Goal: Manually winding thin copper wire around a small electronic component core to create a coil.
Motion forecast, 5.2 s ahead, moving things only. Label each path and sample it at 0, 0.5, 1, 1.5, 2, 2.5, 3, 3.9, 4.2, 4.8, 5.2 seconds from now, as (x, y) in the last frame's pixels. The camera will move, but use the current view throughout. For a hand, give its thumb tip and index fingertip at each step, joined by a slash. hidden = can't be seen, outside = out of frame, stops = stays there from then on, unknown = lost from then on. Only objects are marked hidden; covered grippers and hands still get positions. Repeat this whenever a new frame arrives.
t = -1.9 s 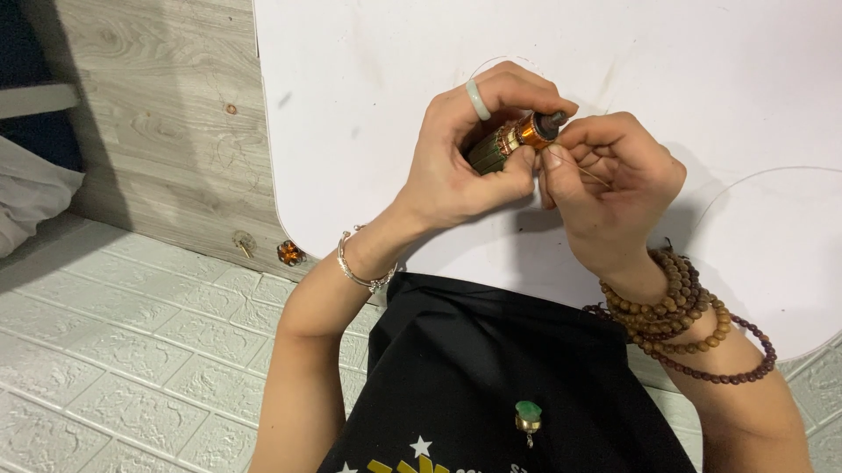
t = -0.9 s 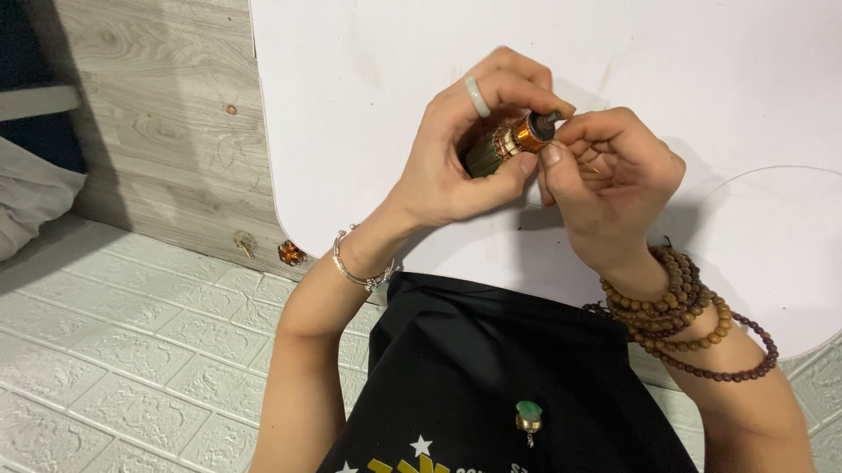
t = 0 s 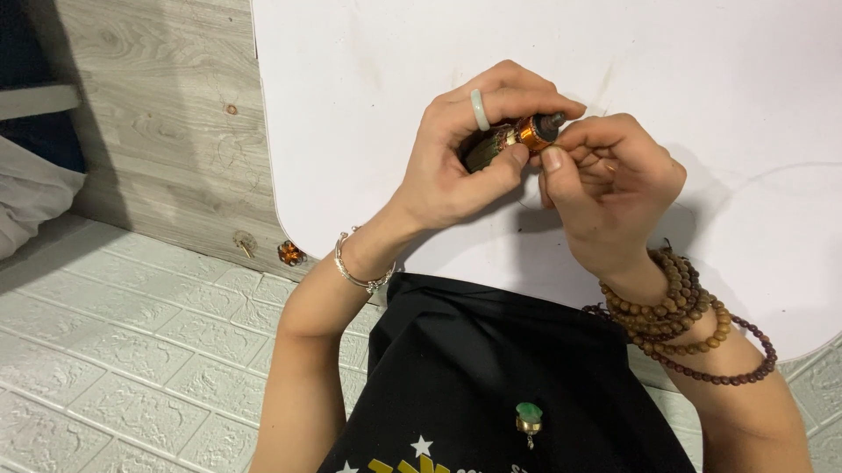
small motor armature with copper coil: (507, 143) (509, 138) (512, 136) (504, 145) (504, 148) (505, 136) (512, 144) (525, 131) (515, 134) (505, 141) (505, 145)
thin copper wire strand: (568, 150) (566, 147) (567, 147) (559, 153) (560, 155) (562, 144) (569, 144) (591, 154) (584, 144) (647, 128) (687, 123)
left hand: (523, 160)/(567, 117) (532, 153)/(571, 116) (538, 143)/(575, 109) (526, 172)/(565, 127) (532, 174)/(567, 127) (541, 150)/(567, 98) (542, 160)/(576, 108) (543, 138)/(581, 81) (549, 140)/(574, 88) (546, 140)/(553, 105) (550, 152)/(556, 111)
right hand: (549, 154)/(561, 144) (550, 151)/(564, 143) (554, 150)/(568, 142) (544, 159)/(560, 152) (542, 159)/(558, 152) (551, 147)/(561, 143) (565, 149)/(569, 146) (569, 152)/(575, 148) (583, 149)/(591, 144) (673, 124)/(679, 128) (739, 120)/(750, 118)

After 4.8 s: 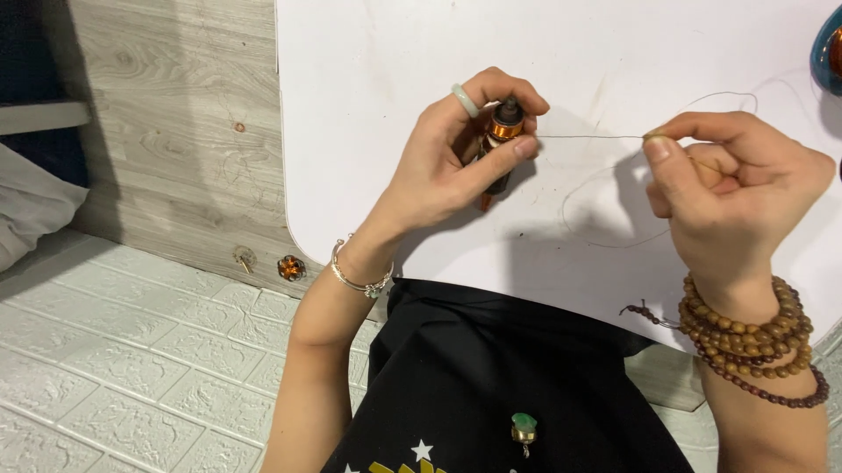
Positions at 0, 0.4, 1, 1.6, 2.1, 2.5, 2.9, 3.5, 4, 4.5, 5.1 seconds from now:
small motor armature with copper coil: (497, 147) (497, 152) (503, 151) (498, 138) (501, 138) (487, 136) (484, 131) (500, 132) (496, 138) (495, 150) (473, 164)
thin copper wire strand: (631, 137) (670, 133) (705, 136) (716, 142) (729, 142) (729, 139) (683, 107) (704, 104) (608, 108) (637, 106) (636, 114)
left hand: (535, 146)/(541, 114) (540, 158)/(544, 119) (537, 160)/(561, 107) (532, 147)/(548, 93) (524, 145)/(547, 96) (524, 140)/(545, 88) (525, 133)/(539, 82) (536, 120)/(555, 76) (534, 126)/(553, 84) (532, 152)/(550, 105) (509, 163)/(520, 119)
right hand: (656, 133)/(662, 137) (718, 130)/(728, 128) (772, 142)/(776, 135) (786, 151)/(802, 140) (808, 150)/(815, 143) (807, 148)/(814, 144) (803, 246)/(840, 223) (560, 123)/(563, 129) (622, 101)/(626, 109) (692, 77)/(703, 84) (717, 78)/(731, 79)

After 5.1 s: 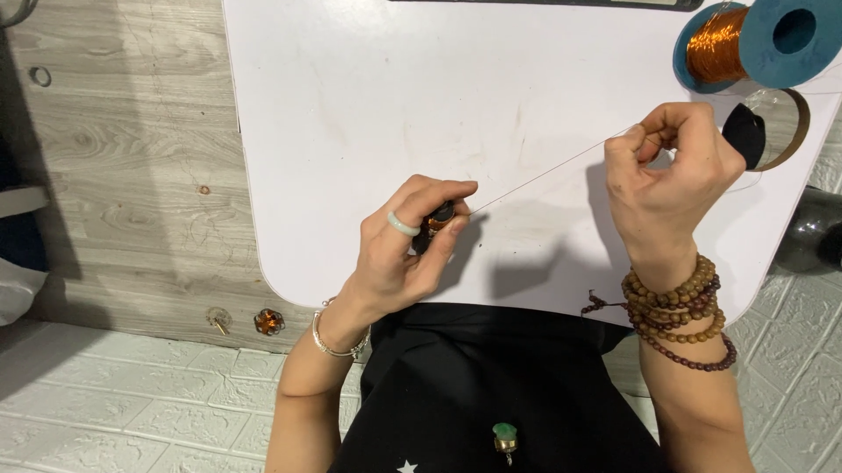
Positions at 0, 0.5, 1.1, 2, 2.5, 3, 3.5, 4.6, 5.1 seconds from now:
small motor armature with copper coil: (433, 227) (412, 239) (387, 261) (342, 259) (326, 263) (323, 255) (319, 244) (275, 219) (295, 219)
thin copper wire strand: (572, 159) (564, 167) (555, 179) (534, 181) (530, 184) (535, 185) (542, 181) (498, 190) (522, 173)
left hand: (465, 221)/(469, 186) (443, 236)/(442, 204) (419, 253)/(416, 224) (374, 249)/(362, 223) (355, 252)/(339, 228) (347, 241)/(331, 216) (351, 230)/(339, 201) (264, 188)/(238, 161) (315, 200)/(295, 172)
right hand: (633, 125)/(644, 128) (648, 124)/(660, 121) (662, 125)/(674, 127) (691, 111)/(693, 116) (702, 121)/(692, 120) (745, 126)/(742, 124) (752, 134)/(738, 141) (708, 192)/(715, 191) (752, 159)/(764, 145)

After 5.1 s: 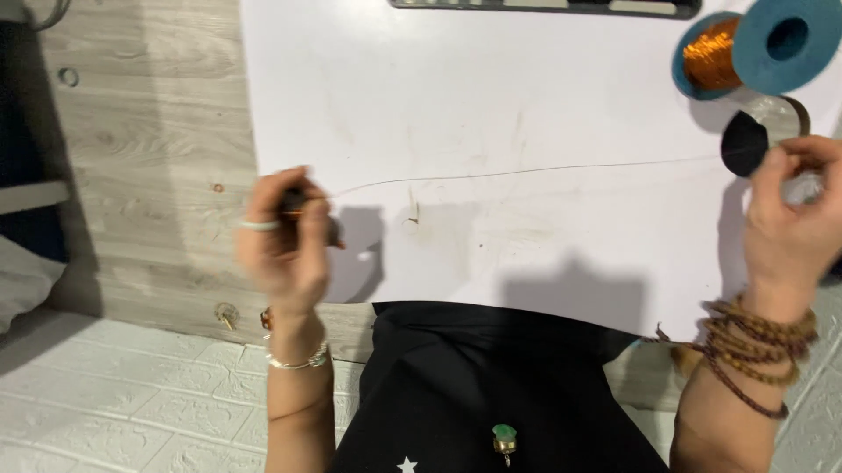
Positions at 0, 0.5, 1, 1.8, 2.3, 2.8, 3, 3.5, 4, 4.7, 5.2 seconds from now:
small motor armature with copper coil: (303, 214) (391, 218) (391, 223) (389, 209) (379, 216) (393, 223) (394, 225) (404, 227) (418, 232) (416, 247) (405, 261)
thin copper wire strand: (533, 171) (470, 210) (453, 205) (460, 183) (464, 185) (446, 198) (438, 212) (452, 210) (461, 209) (467, 193) (479, 190)
left hand: (322, 196)/(303, 168) (413, 203)/(413, 181) (420, 207)/(415, 193) (410, 209)/(412, 172) (411, 209)/(402, 190) (421, 218)/(417, 202) (423, 219)/(420, 202) (431, 224)/(429, 205) (437, 230)/(435, 210) (428, 241)/(430, 224) (419, 253)/(418, 239)
right hand: (776, 155)/(789, 140) (612, 332)/(622, 220) (447, 214)/(445, 207) (479, 183)/(479, 181) (490, 184)/(491, 181) (463, 220)/(459, 185) (447, 222)/(443, 211) (460, 220)/(459, 208) (465, 202)/(466, 196) (483, 175)/(481, 169) (512, 152)/(511, 151)

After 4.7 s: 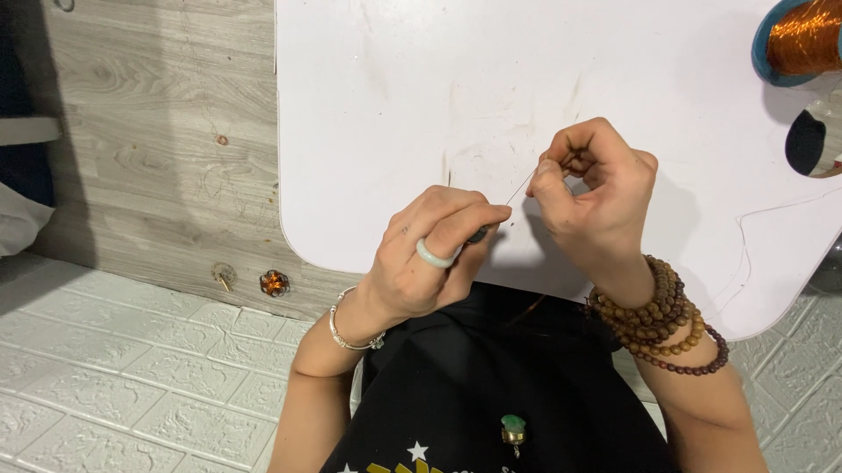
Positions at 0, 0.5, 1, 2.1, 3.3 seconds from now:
small motor armature with copper coil: (476, 236) (464, 250) (454, 264) (352, 299) (144, 305)
thin copper wire strand: (525, 183) (534, 182) (548, 178) (536, 194) (477, 190)
left hand: (485, 231)/(501, 212) (475, 242)/(488, 228) (471, 250)/(478, 240) (390, 263)/(378, 273) (126, 282)/(82, 291)
right hand: (544, 165)/(546, 159) (577, 144)/(579, 142) (616, 121)/(617, 123) (705, 128)/(705, 126) (735, 131)/(737, 129)

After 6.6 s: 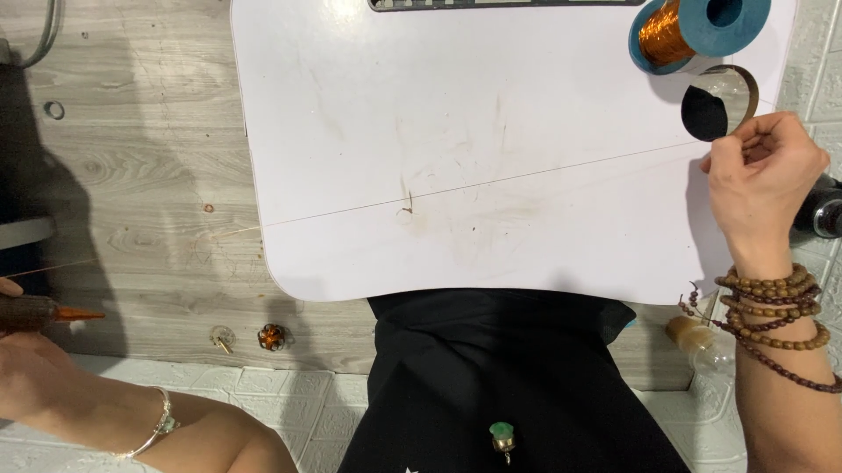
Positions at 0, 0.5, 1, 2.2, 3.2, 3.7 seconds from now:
small motor armature with copper coil: (24, 313) (90, 273) (185, 218) (427, 200) (435, 188) (445, 187)
thin copper wire strand: (395, 201) (386, 206) (413, 258) (474, 191) (473, 178) (475, 173)
right hand: (732, 136)/(734, 142) (747, 149)/(753, 147) (760, 238)/(731, 190) (471, 192)/(475, 189) (482, 178)/(485, 174) (479, 177)/(480, 170)

